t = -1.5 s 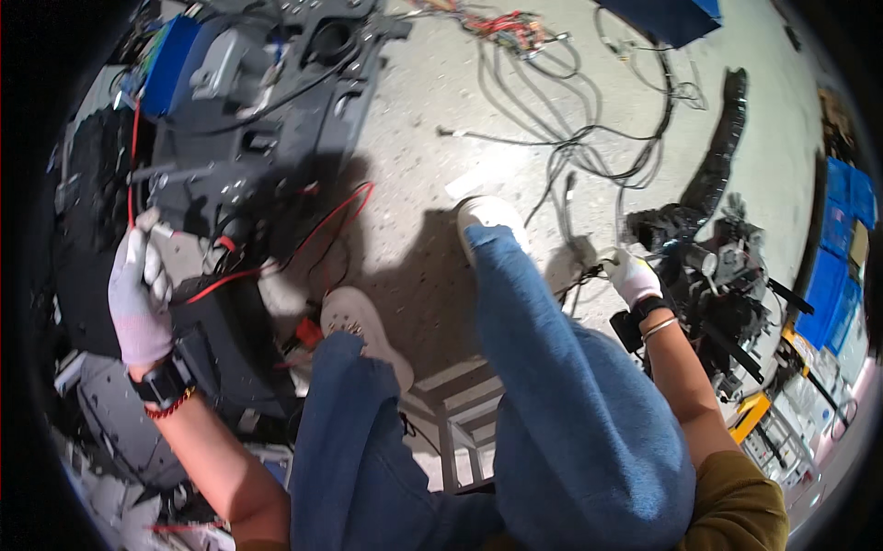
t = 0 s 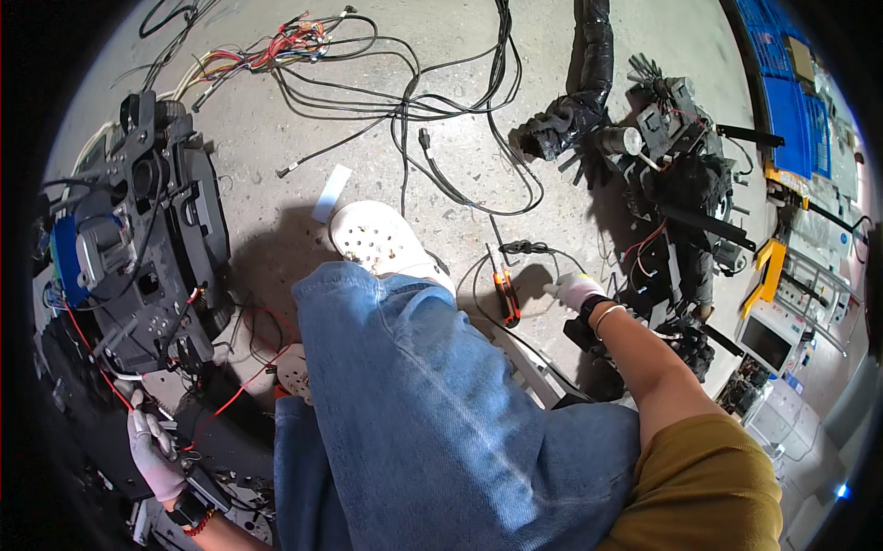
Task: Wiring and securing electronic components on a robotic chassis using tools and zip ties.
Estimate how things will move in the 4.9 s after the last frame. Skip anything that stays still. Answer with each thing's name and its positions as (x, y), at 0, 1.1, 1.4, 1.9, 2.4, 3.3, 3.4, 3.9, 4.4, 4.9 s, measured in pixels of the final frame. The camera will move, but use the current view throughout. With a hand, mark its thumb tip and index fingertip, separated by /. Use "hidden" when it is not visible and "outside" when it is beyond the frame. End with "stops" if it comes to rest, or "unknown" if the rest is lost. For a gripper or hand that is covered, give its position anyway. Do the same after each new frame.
orange and black utility knife: (506, 291) (309, 106) (73, 292) (80, 300) (83, 309) hidden hidden hidden hidden hidden
long red wire: (152, 420) (68, 386) (68, 376) (73, 347) (66, 353) (67, 357) (68, 356) (67, 363) stops
left hand: (135, 413)/(137, 391) (77, 413)/(80, 392) (78, 403)/(84, 389) (73, 379)/(84, 375) (65, 373)/(78, 372) (73, 371)/(86, 379) (73, 370)/(88, 378) (72, 373)/(85, 385) (76, 374)/(91, 386) (79, 377)/(95, 392)
right hand: (541, 288)/(556, 293) (294, 159)/(290, 111) (80, 310)/(76, 285) (89, 310)/(89, 288) (92, 318)/(93, 296) (95, 345)/(93, 319) (98, 346)/(94, 323) (91, 337)/(90, 319) (98, 337)/(93, 323) (91, 340)/(88, 320)

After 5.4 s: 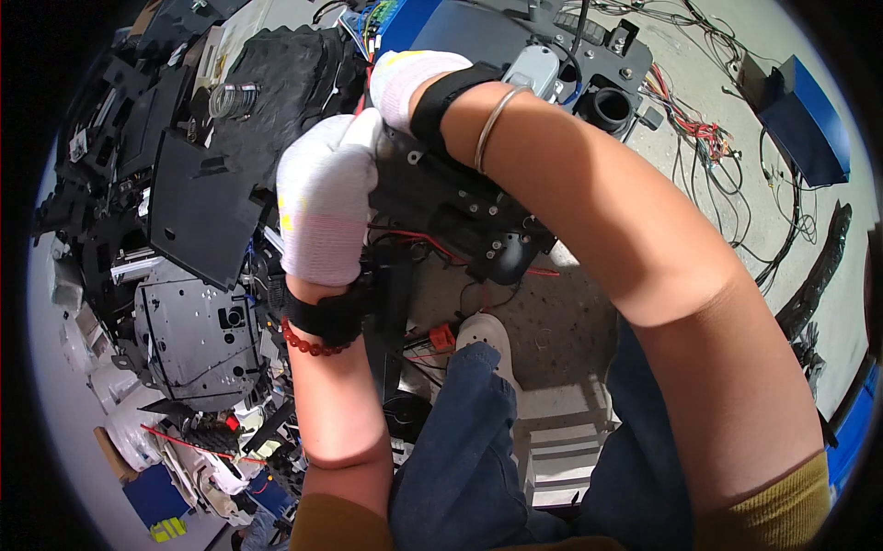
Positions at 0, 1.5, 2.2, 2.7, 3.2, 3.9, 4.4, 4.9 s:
orange and black utility knife: hidden (602, 164) (626, 242) (654, 245) (656, 242) (542, 284) (522, 297) (549, 315)
long red wire: (362, 102) (376, 389) (380, 377) stops
wire harness with white sleeve and blue connectors: hidden (379, 253) (410, 230) (320, 305) (339, 248) (335, 231) (326, 237) (345, 248)
left hand: (371, 124)/(374, 157) (297, 384)/(298, 393) (455, 244)/(436, 231) (340, 317)/(350, 321) (356, 270)/(346, 269) (369, 184)/(355, 185) (345, 197)/(345, 200) (402, 232)/(378, 225)
right hand: (395, 111)/(402, 93) (599, 198)/(608, 156) (620, 274)/(629, 232) (647, 273)/(656, 238) (656, 270)/(658, 233) (546, 306)/(538, 283) (531, 311)/(520, 290) (564, 320)/(559, 305)

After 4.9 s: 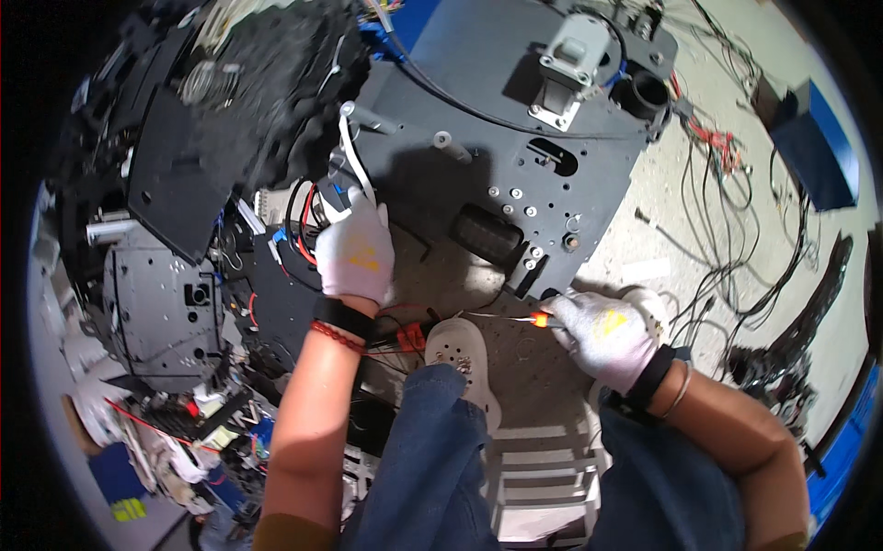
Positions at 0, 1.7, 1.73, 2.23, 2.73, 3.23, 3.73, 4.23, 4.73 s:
orange and black utility knife: (542, 320) hidden hidden hidden hidden hidden hidden (737, 283) (737, 283)
wire harness with white sleeve and blue connectors: (315, 220) (341, 255) (344, 254) (354, 251) (354, 251) (354, 251) (354, 251) (362, 254) (330, 228)
left hand: (381, 209)/(354, 200) (399, 270)/(385, 268) (398, 271)/(377, 264) (297, 442)/(265, 434) (344, 465)/(321, 454) (343, 463)/(322, 451) (261, 442)/(240, 417) (341, 174)/(310, 89) (329, 139)/(303, 71)
right hand: (559, 327)/(555, 309) (729, 255)/(724, 233) (716, 252)/(707, 232) (567, 372)/(551, 362) (508, 421)/(506, 405) (533, 353)/(534, 335) (456, 187)/(430, 152) (352, 206)/(356, 204) (351, 185)/(350, 187)

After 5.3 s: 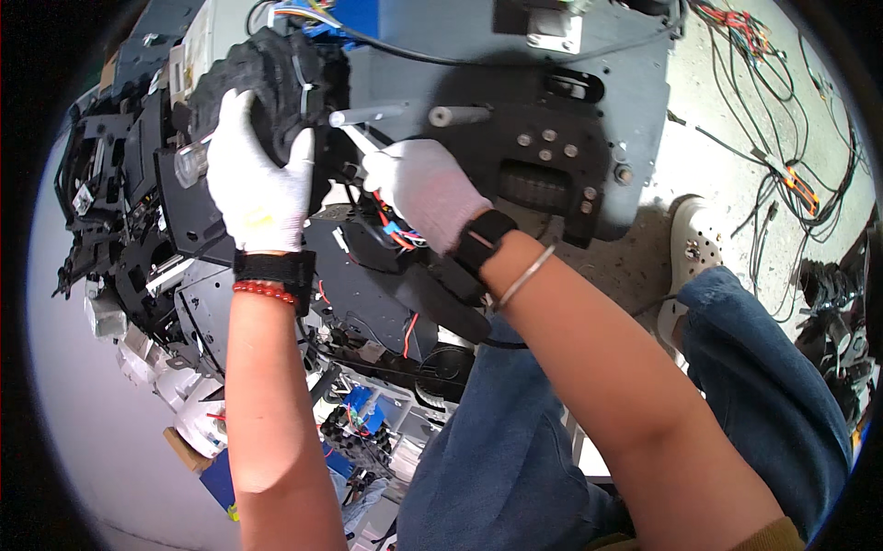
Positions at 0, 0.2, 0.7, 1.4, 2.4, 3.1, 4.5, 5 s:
orange and black utility knife: (799, 189) (799, 189) (799, 189) (799, 189) (795, 179) (437, 185) (393, 128) (360, 155)
wire harness with white sleeve and blue connectors: (389, 214) (398, 208) (411, 254) (408, 196) (415, 232) (416, 221) (402, 225) (363, 233)
left hand: (301, 133)/(251, 93) (309, 131)/(257, 92) (338, 146)/(308, 128) (354, 142)/(353, 136) (349, 126)/(380, 130) (380, 158)/(392, 159) (412, 118)/(413, 110) (404, 152)/(396, 141)
right hand: (380, 181)/(379, 179) (396, 171)/(401, 173) (409, 232)/(415, 216) (798, 275)/(800, 278) (796, 191)/(800, 170) (516, 206)/(500, 162) (459, 109)/(445, 78) (417, 161)/(421, 146)

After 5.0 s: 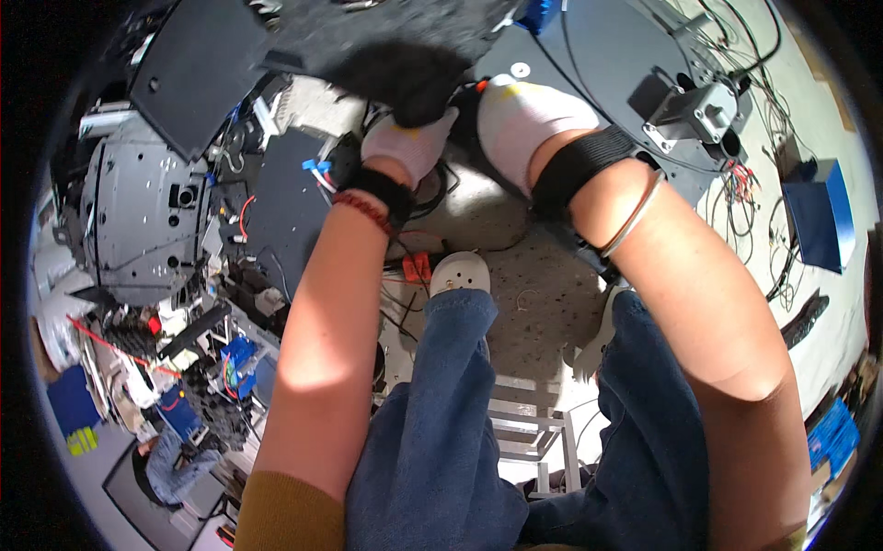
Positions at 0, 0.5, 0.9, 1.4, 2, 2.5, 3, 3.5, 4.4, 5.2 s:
orange and black utility knife: (480, 88) hidden hidden hidden hidden hidden hidden hidden hidden (513, 142)
wire harness with white sleeve and blue connectors: (356, 165) (409, 193) (373, 200) (356, 199) (365, 207) (384, 199) (382, 203) (378, 207) (402, 196) (402, 200)
left hand: (456, 114)/(443, 102) (455, 129)/(452, 110) (427, 125)/(431, 112) (433, 120)/(437, 105) (434, 128)/(436, 112) (441, 127)/(433, 113) (434, 121)/(434, 125) (442, 127)/(442, 127) (451, 126)/(447, 130) (453, 131)/(445, 141)
right hand: (496, 128)/(495, 118) (490, 182)/(485, 141) (450, 181)/(467, 149) (437, 166)/(446, 154) (450, 189)/(459, 154) (476, 184)/(483, 156) (480, 171)/(480, 144) (491, 183)/(486, 161) (510, 177)/(516, 163) (520, 175)/(523, 171)

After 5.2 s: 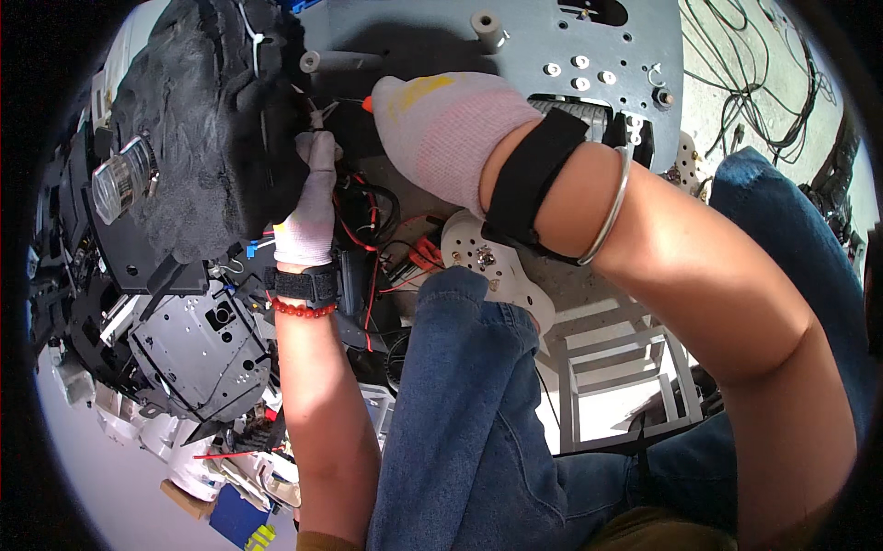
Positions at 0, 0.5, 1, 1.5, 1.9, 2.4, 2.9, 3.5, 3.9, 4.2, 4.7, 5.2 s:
orange and black utility knife: (368, 105) (363, 110) (380, 82) (398, 88) (426, 141) (466, 175) outside hidden hidden (650, 207) (512, 111) (440, 117)
wire harness with white sleeve and blue connectors: (359, 214) (361, 215) (367, 213) (377, 209) (378, 207) (306, 237) (306, 237) (306, 237) (306, 237) (306, 237) (306, 237) (378, 207)
left hand: (324, 139)/(330, 149) (324, 137)/(335, 150) (326, 131)/(341, 147) (339, 127)/(341, 133) (340, 129)/(340, 124) (368, 208)/(327, 181) outside/(242, 506) unknown
right hand: (403, 129)/(414, 118) (365, 137)/(400, 122) (383, 121)/(410, 84) (372, 117)/(423, 121) (362, 113)/(384, 132) (456, 110)/(438, 159) outside unknown

